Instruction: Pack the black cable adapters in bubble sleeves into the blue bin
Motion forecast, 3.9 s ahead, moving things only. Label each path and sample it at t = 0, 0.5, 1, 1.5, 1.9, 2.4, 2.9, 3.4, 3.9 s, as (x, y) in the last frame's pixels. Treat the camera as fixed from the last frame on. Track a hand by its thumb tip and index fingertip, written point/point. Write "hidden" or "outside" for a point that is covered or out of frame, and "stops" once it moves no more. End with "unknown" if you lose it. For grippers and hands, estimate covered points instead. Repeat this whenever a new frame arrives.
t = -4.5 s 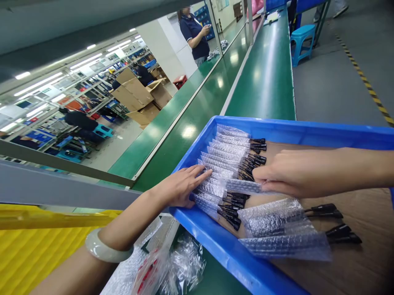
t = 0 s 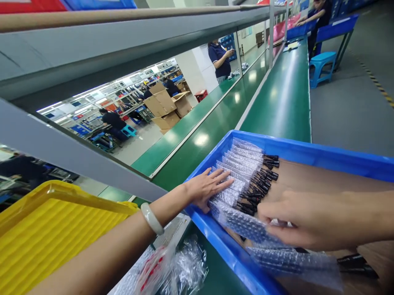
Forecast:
black adapter in bubble sleeve: (247, 225) (211, 209) (236, 222) (238, 224) (240, 226) (233, 220) (217, 204) (208, 203) (210, 200)
left hand: (206, 212)/(234, 181) (209, 193)/(232, 176) (211, 188)/(234, 175) (211, 195)/(237, 174) (208, 194)/(223, 174) (194, 186)/(195, 192) (190, 189)/(198, 191) (195, 194)/(201, 194) (192, 189)/(200, 190)
right hand: (274, 227)/(280, 230) (225, 214)/(222, 216) (220, 208)/(211, 206) (220, 210)/(213, 210) (214, 204)/(208, 205) (207, 202)/(208, 204) (214, 174)/(214, 156) (211, 210)/(216, 202) (216, 213)/(220, 205)

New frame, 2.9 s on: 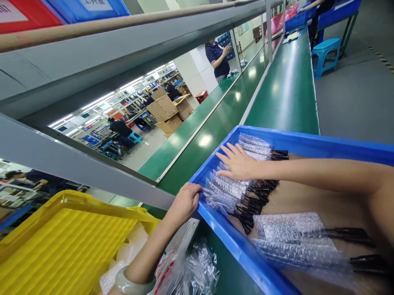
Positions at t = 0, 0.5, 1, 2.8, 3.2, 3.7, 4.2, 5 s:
black adapter in bubble sleeve: (224, 206) (215, 207) (216, 203) (223, 210) stops
left hand: (195, 193)/(204, 194) (201, 197)/(207, 197) (198, 192)/(205, 193) (203, 180)/(203, 187) stops
right hand: (218, 176)/(218, 158) (218, 214)/(223, 205) (223, 216)/(227, 208) (252, 143)/(251, 141) unknown

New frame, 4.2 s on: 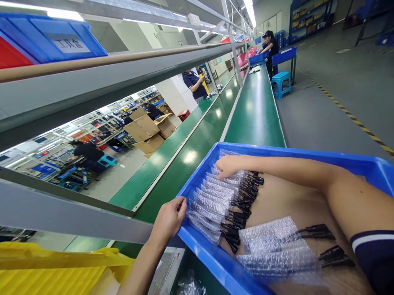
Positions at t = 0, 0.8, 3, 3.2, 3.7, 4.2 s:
bunch of bubble-sleeved adapters: (281, 249) (281, 249) (267, 234) (243, 219) outside outside
left hand: (187, 200)/(187, 209) (187, 201)/(186, 209) (278, 273)/(271, 264) (257, 275)/(244, 281) unknown
right hand: (220, 176)/(223, 171) (212, 190)/(213, 185) unknown

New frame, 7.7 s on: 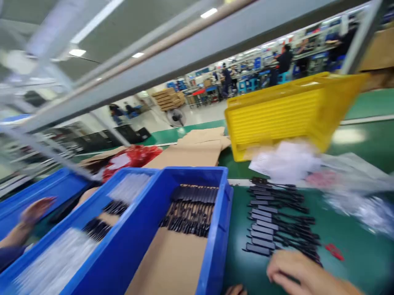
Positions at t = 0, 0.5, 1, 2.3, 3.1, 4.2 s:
black cable adapter: (262, 250) (262, 250) (262, 250) outside outside outside

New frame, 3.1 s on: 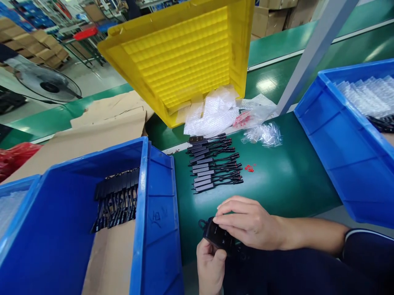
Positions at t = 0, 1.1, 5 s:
left hand: (221, 252)/(219, 238) (216, 253)/(210, 237) unknown

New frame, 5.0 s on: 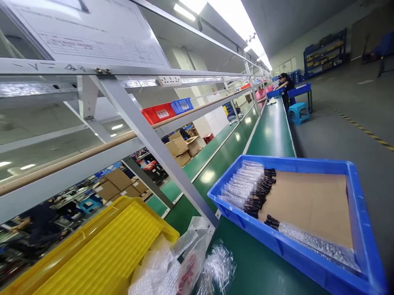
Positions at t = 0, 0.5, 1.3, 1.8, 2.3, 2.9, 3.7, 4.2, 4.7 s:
black cable adapter: hidden hidden hidden hidden hidden outside (257, 243) outside outside
clear bubble sleeve: hidden hidden hidden hidden hidden outside (255, 242) outside outside

